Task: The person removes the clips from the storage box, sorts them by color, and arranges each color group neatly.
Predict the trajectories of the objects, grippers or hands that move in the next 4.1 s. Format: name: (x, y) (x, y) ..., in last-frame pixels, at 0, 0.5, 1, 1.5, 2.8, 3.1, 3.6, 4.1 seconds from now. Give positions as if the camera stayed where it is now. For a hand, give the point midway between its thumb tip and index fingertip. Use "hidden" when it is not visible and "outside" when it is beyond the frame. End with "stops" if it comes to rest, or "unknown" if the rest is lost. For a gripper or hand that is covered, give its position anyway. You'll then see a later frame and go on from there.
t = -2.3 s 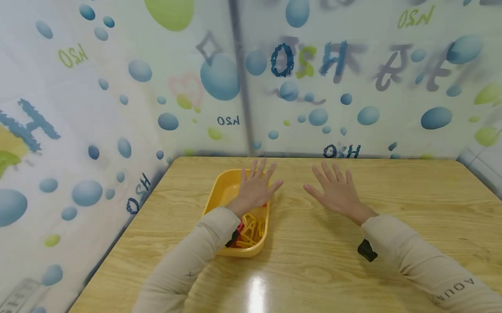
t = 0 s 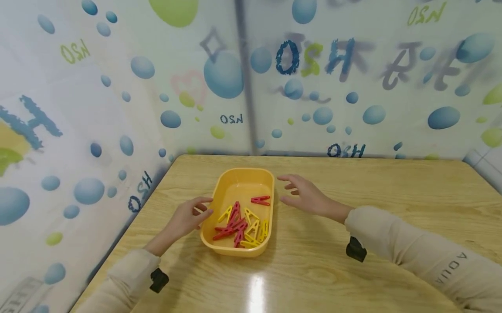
red clothespin: (260, 201) (260, 201) (260, 201) (260, 201) (252, 204) (253, 204) (247, 199) (254, 182)
right hand: (274, 187) (260, 188) (244, 191) (240, 196) (239, 202) (241, 203) (240, 202) (245, 180)

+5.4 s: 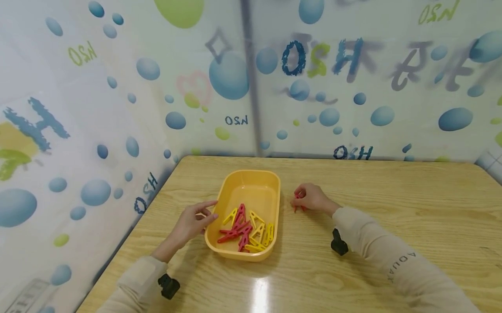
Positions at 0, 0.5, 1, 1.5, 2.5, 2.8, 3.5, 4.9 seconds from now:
right hand: (289, 198) (291, 199) (293, 195) (276, 188) (236, 201) (235, 205) stops

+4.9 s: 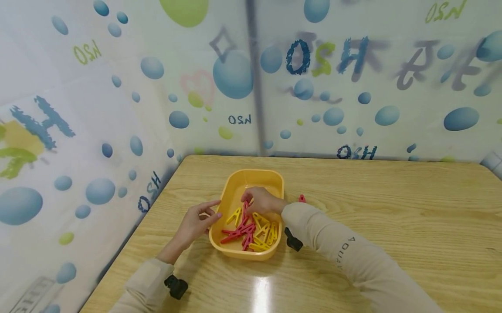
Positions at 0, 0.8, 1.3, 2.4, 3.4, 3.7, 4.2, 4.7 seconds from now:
red clothespin: (246, 211) (252, 192) (283, 176) (322, 203) (319, 203) stops
right hand: (239, 208) (244, 190) (278, 172) (315, 197) (312, 198) (312, 198) (317, 189) (302, 185)

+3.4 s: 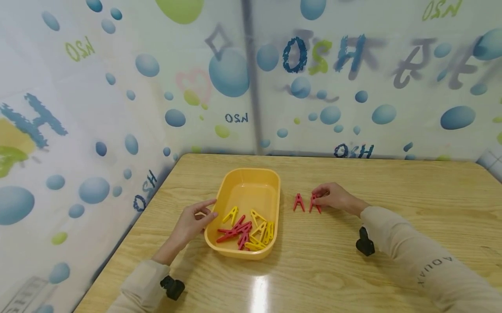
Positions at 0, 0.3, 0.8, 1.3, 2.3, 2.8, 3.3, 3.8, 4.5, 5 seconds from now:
right hand: (308, 197) (309, 197) (314, 188) (298, 184) (230, 207) (225, 230) (224, 236) (221, 241) (225, 244) (230, 234)

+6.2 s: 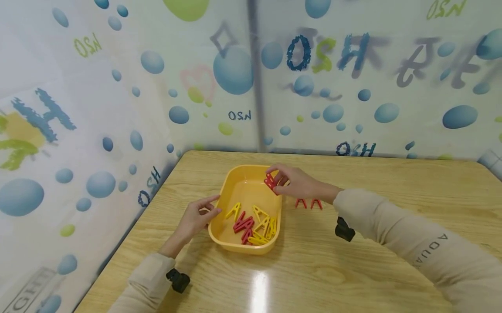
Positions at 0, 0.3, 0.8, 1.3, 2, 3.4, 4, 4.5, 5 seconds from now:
red clothespin: (271, 182) (299, 177) (326, 189) (332, 195) (332, 199) stops
right hand: (265, 182) (293, 175) (320, 187) (325, 196) stops

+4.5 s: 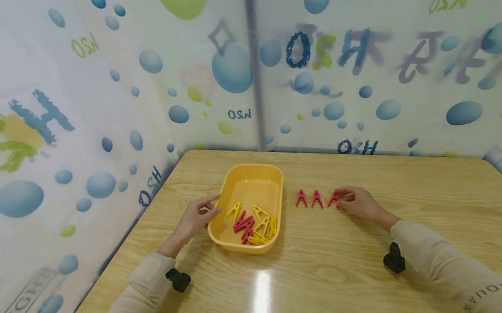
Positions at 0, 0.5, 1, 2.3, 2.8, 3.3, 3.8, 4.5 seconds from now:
right hand: (332, 197) (329, 197) (330, 197) (264, 188) (238, 206) (233, 213) (237, 219) (240, 219)

